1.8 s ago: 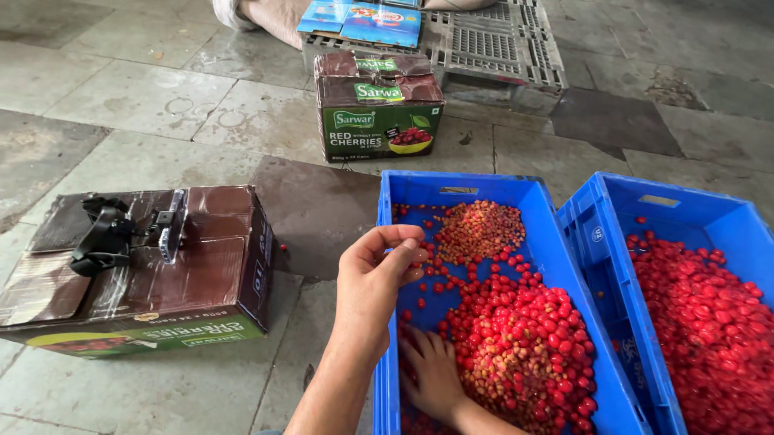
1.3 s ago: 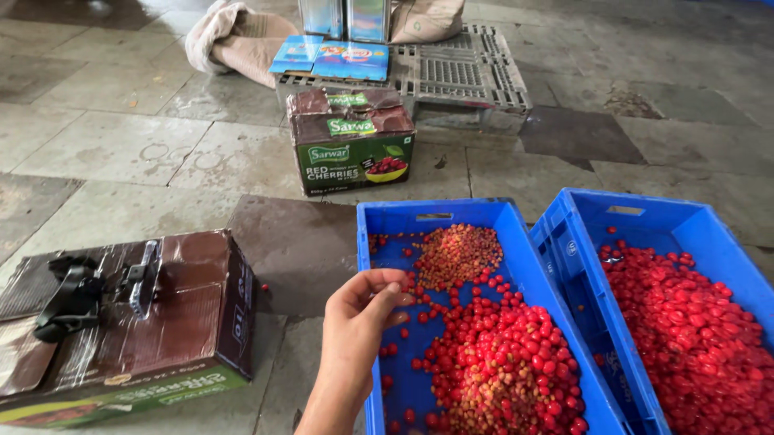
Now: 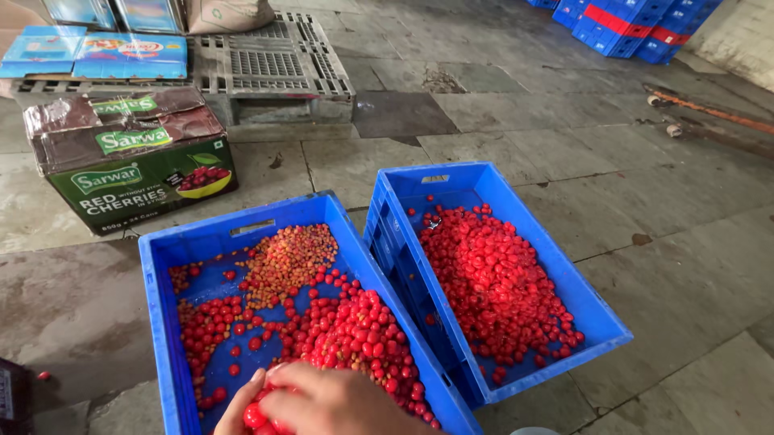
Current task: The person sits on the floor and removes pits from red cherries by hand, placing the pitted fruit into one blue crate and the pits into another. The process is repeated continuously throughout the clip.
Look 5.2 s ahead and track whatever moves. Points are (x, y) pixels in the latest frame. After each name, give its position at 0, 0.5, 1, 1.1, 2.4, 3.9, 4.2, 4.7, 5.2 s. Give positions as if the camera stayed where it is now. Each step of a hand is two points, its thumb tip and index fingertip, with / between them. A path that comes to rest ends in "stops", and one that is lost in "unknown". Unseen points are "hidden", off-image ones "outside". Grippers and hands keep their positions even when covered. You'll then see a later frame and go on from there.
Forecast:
handful of red cherries: (262, 414) (280, 432) outside outside outside outside outside outside outside
left hand: (242, 367)/(280, 363) (282, 399)/(304, 393) (288, 408)/(300, 403) (285, 410)/(295, 403) (282, 414)/(292, 404) (285, 414)/(287, 410) (270, 407)/(277, 405) (283, 416)/(295, 414) (282, 406)/(295, 400)
right hand: (282, 418)/(273, 410) (301, 427)/(318, 407) (301, 420)/(320, 420) (304, 419)/(322, 422) (304, 413)/(302, 416) (314, 401)/(303, 406) (292, 434)/(296, 417) outside/(325, 426) (297, 431)/(309, 420)

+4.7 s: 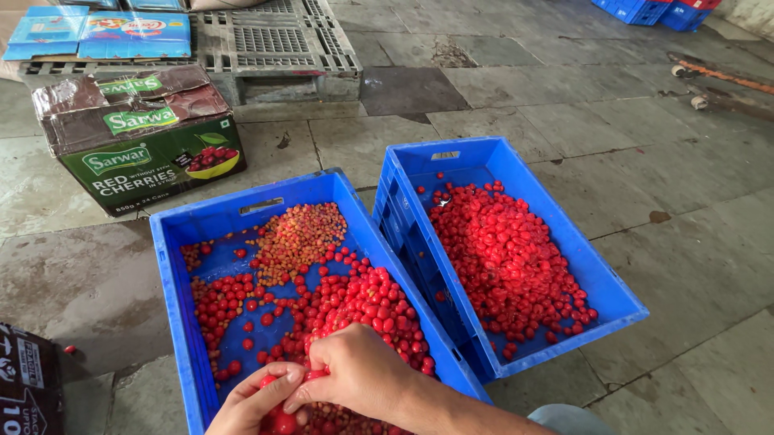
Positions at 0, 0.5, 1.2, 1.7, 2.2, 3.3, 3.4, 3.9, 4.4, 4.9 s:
left hand: (290, 376)/(301, 374) (289, 367)/(301, 362) (299, 370)/(309, 369) (295, 370)/(300, 360) (293, 370)/(302, 374) (290, 370)/(299, 374) (288, 368)/(298, 372) (289, 367)/(294, 363) (295, 371)/(301, 357) (291, 378)/(296, 376)
right hand: (296, 404)/(327, 382) (300, 385)/(312, 376) (299, 396)/(318, 380) (308, 363)/(304, 363) (298, 406)/(330, 383) (294, 396)/(316, 392) (292, 392)/(312, 389) (303, 379)/(310, 370) (307, 389)/(289, 376) (295, 394)/(315, 382)

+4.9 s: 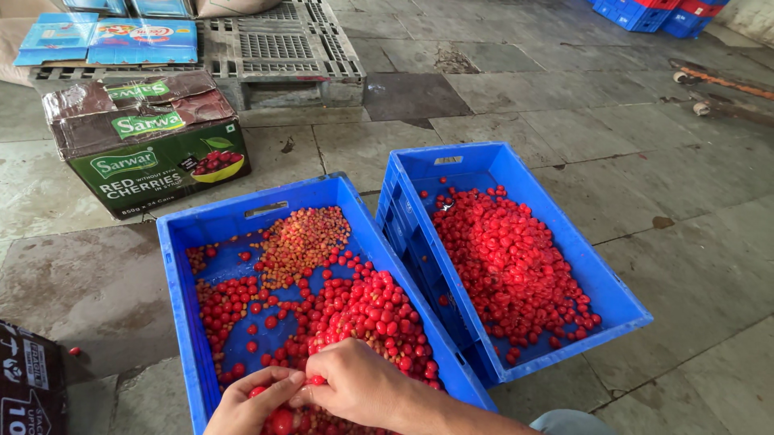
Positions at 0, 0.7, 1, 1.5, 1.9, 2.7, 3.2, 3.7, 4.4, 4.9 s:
handful of red cherries: (283, 407) (286, 403) (277, 400) (279, 400) (292, 392) (280, 400) (282, 400) (304, 394) (288, 404) (297, 387)
left hand: (293, 380)/(299, 377) (285, 371)/(300, 365) (287, 371)/(296, 369) (287, 367)/(297, 377) (295, 367)/(307, 357) (288, 365)/(297, 358) (294, 377)/(296, 378) (295, 366)/(315, 379) (297, 375)/(300, 373) (305, 363)/(308, 362)
right hand: (298, 395)/(318, 383) (291, 406)/(291, 390) (296, 400)/(300, 382) (296, 385)/(310, 385) (296, 402)/(295, 395) (299, 383)/(298, 379) (301, 393)/(316, 385) (295, 418)/(298, 401) (308, 386)/(324, 385) (305, 387)/(305, 376)

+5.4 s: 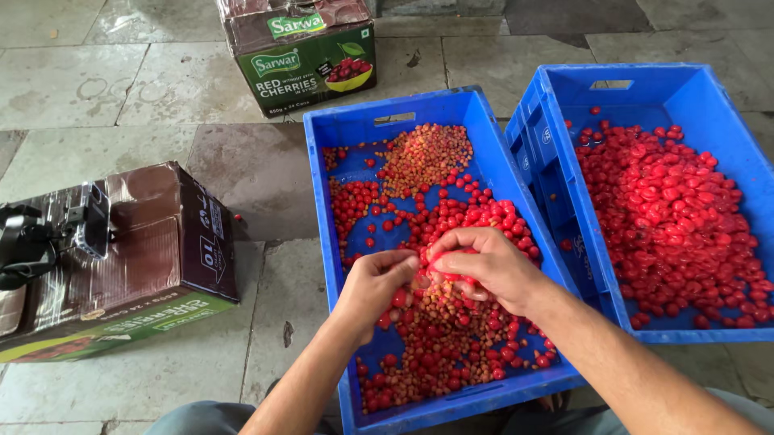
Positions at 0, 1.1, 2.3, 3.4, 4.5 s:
handful of red cherries: (409, 288) (421, 293) (424, 289) (431, 287) (358, 245)
left hand: (416, 260)/(424, 259) (420, 273)/(425, 276) (422, 268)/(426, 276) (426, 271)/(433, 278) (361, 218)/(359, 202)
right hand: (441, 265)/(434, 263) (425, 290)/(433, 289) (423, 286)/(450, 288) (429, 284)/(447, 287) (386, 322)/(378, 320)

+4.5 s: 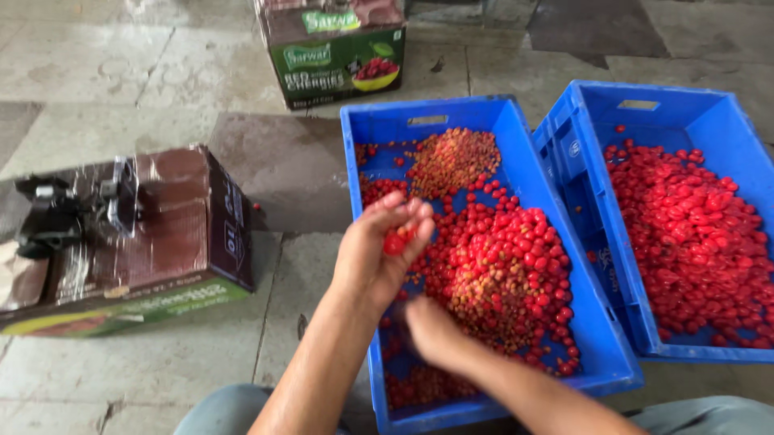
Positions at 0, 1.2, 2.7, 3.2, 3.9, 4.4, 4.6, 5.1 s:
handful of red cherries: (398, 238) (390, 203) (470, 280) (477, 294) (479, 296) (473, 296) stops
left hand: (404, 212)/(401, 196) (395, 201)/(388, 172) (466, 252)/(480, 258) (490, 273)/(492, 273) (491, 270)/(494, 278) (484, 273)/(482, 273) (490, 272)/(490, 274) (484, 279)/(487, 277)
right hand: (404, 320)/(395, 318) (389, 207)/(378, 204) (505, 270)/(513, 264) (506, 285)/(514, 286) (493, 310)/(486, 285) (496, 297)/(497, 290) (500, 286)/(519, 286) (504, 285)/(497, 286)

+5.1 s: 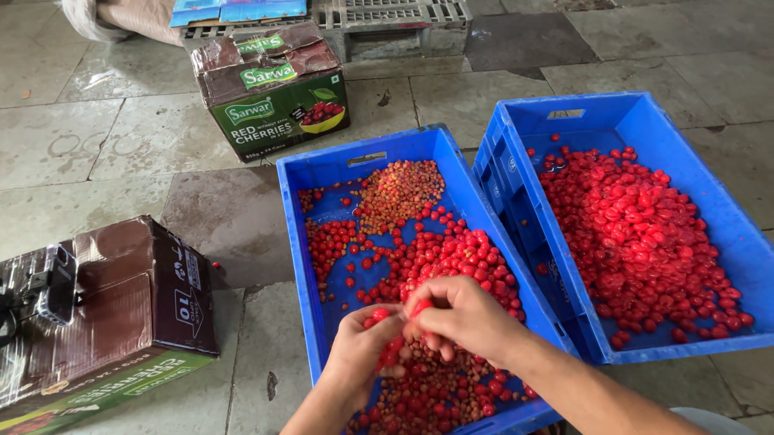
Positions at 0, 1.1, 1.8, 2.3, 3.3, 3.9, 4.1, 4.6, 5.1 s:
right hand: (417, 319)/(411, 322) (404, 319)/(419, 314) (416, 327)/(419, 328) (408, 314)/(404, 321) (414, 313)/(413, 308) (404, 333)/(412, 330) (406, 331)/(424, 324) (416, 330)/(414, 338) (402, 336)/(408, 327)

